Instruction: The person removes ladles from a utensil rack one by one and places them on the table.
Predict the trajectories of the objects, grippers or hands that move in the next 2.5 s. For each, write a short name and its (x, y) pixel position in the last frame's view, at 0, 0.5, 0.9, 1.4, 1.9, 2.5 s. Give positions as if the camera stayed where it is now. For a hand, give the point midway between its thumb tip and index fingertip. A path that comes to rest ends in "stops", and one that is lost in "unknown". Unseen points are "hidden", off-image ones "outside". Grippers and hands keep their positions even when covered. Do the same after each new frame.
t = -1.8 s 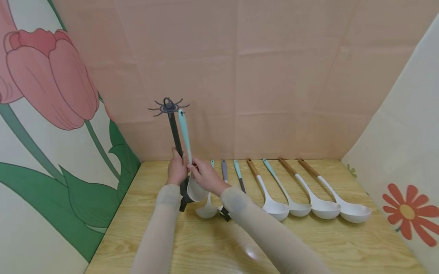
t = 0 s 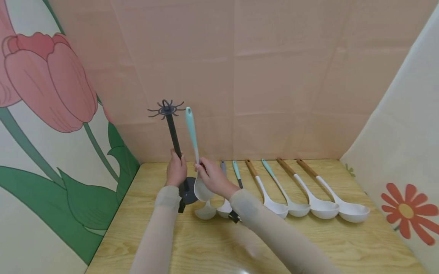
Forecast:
white ladle with teal handle: (197, 158) (216, 159) (235, 160) (259, 160) (286, 160) (324, 160)
right hand: (203, 167) (221, 168) (240, 168) (263, 168) (292, 168) (332, 165)

